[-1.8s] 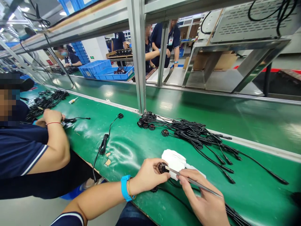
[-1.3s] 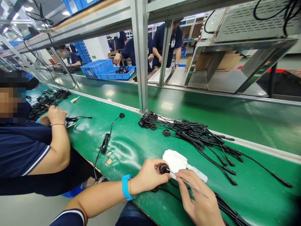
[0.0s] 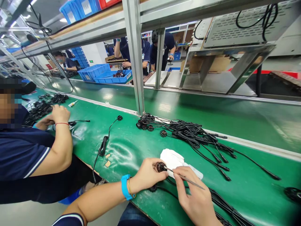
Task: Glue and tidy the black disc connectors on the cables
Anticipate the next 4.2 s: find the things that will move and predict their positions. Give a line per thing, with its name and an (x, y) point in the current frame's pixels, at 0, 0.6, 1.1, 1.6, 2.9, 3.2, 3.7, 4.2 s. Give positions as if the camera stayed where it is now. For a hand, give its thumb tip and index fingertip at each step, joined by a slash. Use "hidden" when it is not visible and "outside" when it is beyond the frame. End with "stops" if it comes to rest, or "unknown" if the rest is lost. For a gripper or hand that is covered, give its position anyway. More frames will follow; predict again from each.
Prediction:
metal tweezers: (184, 178) (206, 160) (212, 170) stops
black cable with disc connector: (160, 167) (162, 167) (163, 166) (165, 167) (156, 185) stops
black cable with disc connector: (163, 133) (163, 133) (163, 133) (163, 133) (164, 137) stops
left hand: (169, 175)/(168, 171) (169, 174)/(168, 166) (171, 173)/(169, 161) (167, 175)/(170, 161) (166, 140)/(167, 136) (164, 144)/(168, 139) stops
right hand: (177, 176)/(174, 173) (213, 164)/(211, 163) (172, 177)/(171, 175) (174, 177)/(174, 178) (213, 159)/(211, 157) (193, 145)/(194, 141) (198, 134)/(201, 132) (204, 131)/(206, 134)

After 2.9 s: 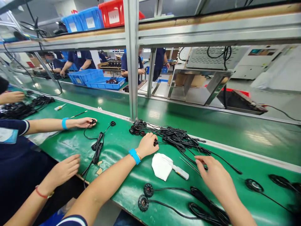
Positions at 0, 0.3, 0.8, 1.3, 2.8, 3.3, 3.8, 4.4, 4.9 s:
black cable with disc connector: hidden hidden hidden hidden (149, 167) (159, 162) (158, 169) stops
left hand: (157, 145)/(158, 141) (155, 149)/(159, 144) (154, 148)/(159, 144) (155, 148)/(159, 145) (152, 172)/(152, 159) (161, 166)/(163, 155) (157, 162)/(163, 170) (156, 159)/(160, 173) (161, 169)/(163, 168)
right hand: (197, 160)/(195, 159) (181, 149)/(181, 146) (184, 139)/(186, 137) (188, 137)/(190, 139) unknown

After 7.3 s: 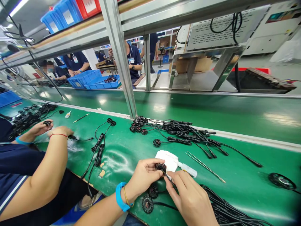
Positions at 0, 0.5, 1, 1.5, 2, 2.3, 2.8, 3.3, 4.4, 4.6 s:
black cable with disc connector: (160, 169) (162, 169) (162, 171) (162, 171) (163, 171) (163, 171) (162, 170) (162, 171) (161, 174) (161, 175)
left hand: (167, 174)/(166, 162) (165, 174)/(168, 161) (166, 175)/(167, 162) (167, 175)/(168, 163) (167, 176)/(168, 163) (168, 177)/(168, 163) (168, 176)/(168, 162) (169, 176)/(168, 164) (169, 182)/(168, 170) (169, 185)/(168, 173)
right hand: (170, 178)/(168, 177) (171, 175)/(169, 178) (171, 178)/(171, 179) (172, 178)/(170, 178) (172, 180)/(169, 180) (172, 180)/(167, 181) (172, 177)/(170, 179) (172, 177)/(170, 179) (171, 180)/(173, 182) (180, 170)/(181, 167)

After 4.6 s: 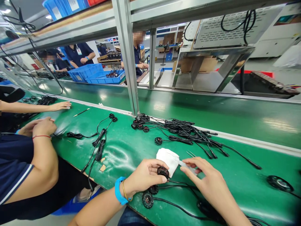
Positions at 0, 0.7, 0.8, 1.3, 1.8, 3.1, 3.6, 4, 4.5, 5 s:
small white glue bottle: (189, 168) (198, 164) (197, 164) (197, 166) (203, 166) (191, 167) stops
black cable with disc connector: (163, 173) (161, 168) (160, 167) (160, 165) (160, 164) (160, 166) (162, 167) (162, 168) (161, 168) (163, 172)
left hand: (170, 183)/(169, 171) (168, 175)/(166, 164) (167, 174)/(165, 163) (167, 170)/(164, 160) (167, 169)/(162, 160) (168, 170)/(163, 162) (169, 172)/(165, 162) (169, 172)/(167, 163) (164, 176)/(166, 166) (165, 180)/(171, 170)
right hand: (181, 169)/(182, 165) (188, 161)/(189, 159) (187, 162)/(188, 159) (188, 164)/(189, 161) (193, 165)/(192, 163) (186, 167)/(186, 163) (174, 175)/(173, 171) (173, 176)/(171, 176) (172, 177)/(172, 180) (171, 178)/(175, 183)

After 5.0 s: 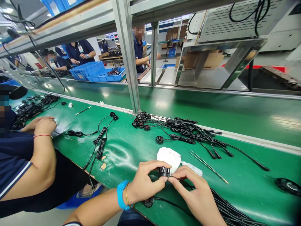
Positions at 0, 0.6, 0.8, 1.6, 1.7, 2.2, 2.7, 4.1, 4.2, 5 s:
metal tweezers: (209, 167) (207, 163) (215, 164) (190, 184) (197, 186) (190, 188) (181, 188) (200, 181) (198, 183) (184, 187)
black cable with disc connector: (164, 171) (161, 166) (160, 166) (161, 169) stops
left hand: (165, 179)/(171, 169) (167, 174)/(167, 163) (166, 174)/(166, 164) (168, 178)/(169, 167) (168, 178)/(168, 166) (167, 178)/(168, 166) (167, 178)/(168, 169) (169, 178)/(170, 169) (169, 178)/(170, 169) (166, 182)/(171, 176)
right hand: (171, 177)/(175, 182) (209, 164)/(211, 168) (206, 164)/(208, 166) (174, 178)/(169, 174) (176, 178)/(173, 177) (172, 178)/(170, 179) (169, 177)/(166, 179) (179, 173)/(177, 174) (178, 174)/(176, 174) (172, 178)/(168, 179)

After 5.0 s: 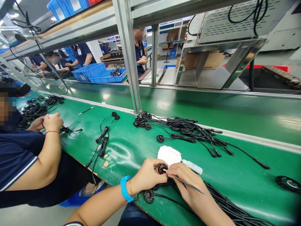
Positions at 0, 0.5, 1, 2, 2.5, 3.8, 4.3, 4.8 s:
metal tweezers: (184, 182) (206, 178) (203, 160) (204, 165) stops
black cable with disc connector: (162, 169) (164, 169) (162, 167) (159, 169) (155, 172) stops
black cable with disc connector: (148, 127) (148, 127) (148, 127) (148, 127) (148, 127) (144, 130) (144, 129) (159, 154)
left hand: (167, 179)/(172, 174) (169, 178)/(171, 169) (169, 176)/(169, 164) (165, 169)/(168, 159) (162, 143)/(164, 137) (150, 132)/(147, 126) (148, 131)/(151, 125) (165, 160)/(165, 149)
right hand: (173, 175)/(169, 176) (181, 170)/(177, 170) (207, 162)/(207, 161) (172, 176)/(170, 178) (193, 160)/(190, 160) (194, 133)/(195, 131) (220, 137)/(205, 126) (208, 192)/(206, 174)

